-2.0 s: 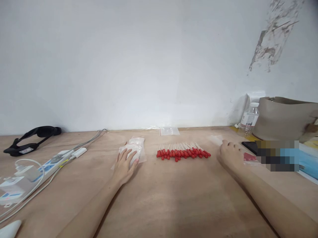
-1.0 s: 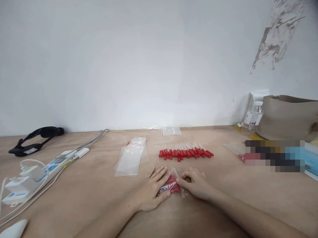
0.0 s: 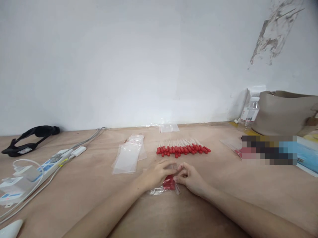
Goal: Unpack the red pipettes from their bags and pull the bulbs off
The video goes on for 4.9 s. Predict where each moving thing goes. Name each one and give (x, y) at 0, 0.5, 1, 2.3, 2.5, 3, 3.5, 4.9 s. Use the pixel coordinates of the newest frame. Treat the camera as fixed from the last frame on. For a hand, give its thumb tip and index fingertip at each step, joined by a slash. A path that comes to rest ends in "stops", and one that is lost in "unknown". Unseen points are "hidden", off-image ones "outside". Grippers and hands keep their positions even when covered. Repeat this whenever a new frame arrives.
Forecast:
clear zip bag: (165, 183) (167, 182) (167, 180) (167, 172) (167, 172) (166, 172) (167, 173) (168, 174)
bunch of red-bulb pipettes: hidden hidden hidden hidden hidden (173, 169) (179, 165) hidden
left hand: (173, 175)/(180, 171) (173, 172)/(175, 175) (172, 170)/(175, 172) (165, 178)/(169, 165) (165, 178)/(169, 166) (165, 178)/(169, 167) (165, 178)/(168, 168) (164, 184)/(166, 169)
right hand: (175, 178)/(178, 172) (178, 175)/(177, 169) (175, 170)/(177, 178) (178, 178)/(174, 170) (177, 172)/(177, 171) (175, 174)/(175, 170) (181, 168)/(177, 166) (186, 160)/(186, 161)

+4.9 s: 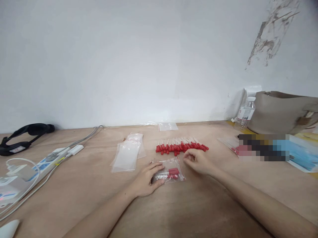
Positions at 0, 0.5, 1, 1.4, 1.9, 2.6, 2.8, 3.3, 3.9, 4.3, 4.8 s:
bunch of red-bulb pipettes: (170, 173) (170, 173) (173, 169) (177, 171) (184, 168) (193, 143) (179, 137) (167, 143) (191, 142) hidden hidden
red-bulb pipette: hidden hidden hidden hidden (181, 170) (181, 170) (181, 170) (181, 170) (181, 170) (183, 169) (178, 138)
right hand: (185, 158)/(185, 159) (179, 182)/(173, 173) (176, 167)/(176, 168) (175, 179)/(181, 173) (187, 175)/(184, 166) (200, 138)/(201, 137) (177, 137)/(181, 137) (166, 143)/(168, 143) (192, 143)/(191, 146) (187, 169)/(187, 168) (182, 132)/(182, 133)

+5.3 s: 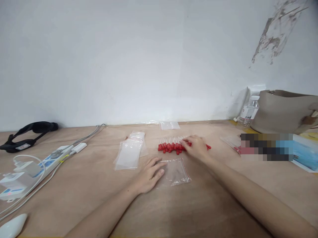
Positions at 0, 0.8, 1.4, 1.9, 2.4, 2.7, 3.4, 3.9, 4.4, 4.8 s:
clear zip bag: (172, 173) (129, 153) stops
clear zip bag: (239, 146) (235, 138) (166, 174) (169, 175) (170, 175) (170, 177) (172, 179) (170, 178) stops
left hand: (163, 172)/(168, 164) (125, 149)/(123, 148) (162, 174)/(165, 161) (168, 186)/(173, 168) (168, 183)/(172, 167) (168, 180)/(173, 166) (175, 165)/(182, 163) (174, 165)/(179, 166) (175, 165)/(181, 165) (179, 166)/(178, 169)
right hand: (182, 141)/(183, 143) (242, 139)/(240, 141) (174, 184)/(170, 180) (181, 173)/(182, 174) (179, 172)/(177, 166) (179, 173)/(179, 171) (178, 166)/(179, 171) (186, 171)/(181, 170) (184, 171)/(184, 175) (183, 172)/(183, 174)

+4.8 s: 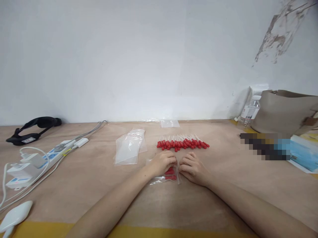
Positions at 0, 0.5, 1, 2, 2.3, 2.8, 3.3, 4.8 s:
clear zip bag: (165, 173) (165, 173) (166, 174) (164, 176) (163, 177) (166, 169) (167, 167) (168, 166)
bunch of red-bulb pipettes: hidden hidden hidden hidden hidden hidden (171, 168) (186, 130)
left hand: (176, 163)/(176, 166) (173, 162)/(174, 168) (174, 161)/(174, 165) (174, 165)/(175, 168) (172, 160)/(177, 162) (162, 179)/(167, 163) (165, 172)/(168, 159) (164, 170)/(168, 162)
right hand: (180, 168)/(180, 171) (181, 168)/(181, 172) (180, 168)/(179, 169) (182, 167)/(181, 171) (185, 175)/(181, 174) (176, 169)/(173, 167) (177, 176)/(176, 167) (187, 133)/(185, 131)

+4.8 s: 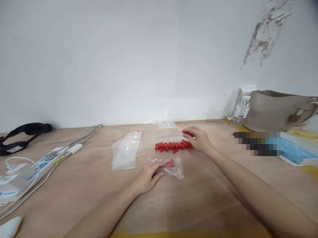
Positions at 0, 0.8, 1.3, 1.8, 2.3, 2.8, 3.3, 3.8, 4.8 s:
clear zip bag: (166, 169) (166, 168) (166, 170) (169, 169) (167, 169) (167, 169) (167, 169) (165, 174) (127, 154)
pair of red-bulb pipettes: (167, 165) (167, 165) (169, 169) (184, 161) (194, 149) (185, 136) (179, 142) hidden hidden
red-bulb pipette: hidden hidden hidden hidden (175, 144) (157, 132) (153, 146) stops
left hand: (163, 173)/(166, 165) (163, 176)/(167, 165) (164, 175)/(168, 165) (165, 167)/(168, 160) (177, 145)/(182, 146) (154, 135)/(157, 131) (152, 151)/(156, 147) (165, 168)/(170, 159) (122, 152)/(124, 151)
right hand: (185, 134)/(182, 132) (180, 165)/(178, 166) (176, 173)/(177, 166) (189, 161)/(188, 157) (203, 145)/(202, 143) (190, 139)/(187, 136) (180, 143)/(176, 142) (179, 172)/(171, 166) (182, 173)/(176, 171)

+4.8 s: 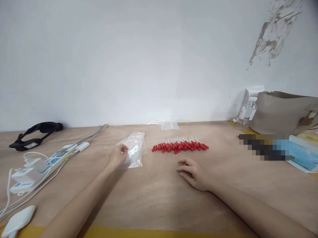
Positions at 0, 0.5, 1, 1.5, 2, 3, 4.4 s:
red-bulb pipette: hidden hidden hidden (165, 147) (164, 152) (169, 165) (151, 153)
left hand: (126, 151)/(128, 150) (137, 152)/(134, 147) (155, 174)/(159, 166) (169, 148)/(170, 144) (158, 159)/(161, 156) (169, 166)/(169, 167) (150, 156)/(153, 153)
right hand: (183, 174)/(177, 172) (183, 171)/(178, 161) (183, 171)/(179, 160) (183, 171)/(179, 160) (185, 165)/(183, 153) (173, 167)/(173, 170) (184, 160)/(178, 156)

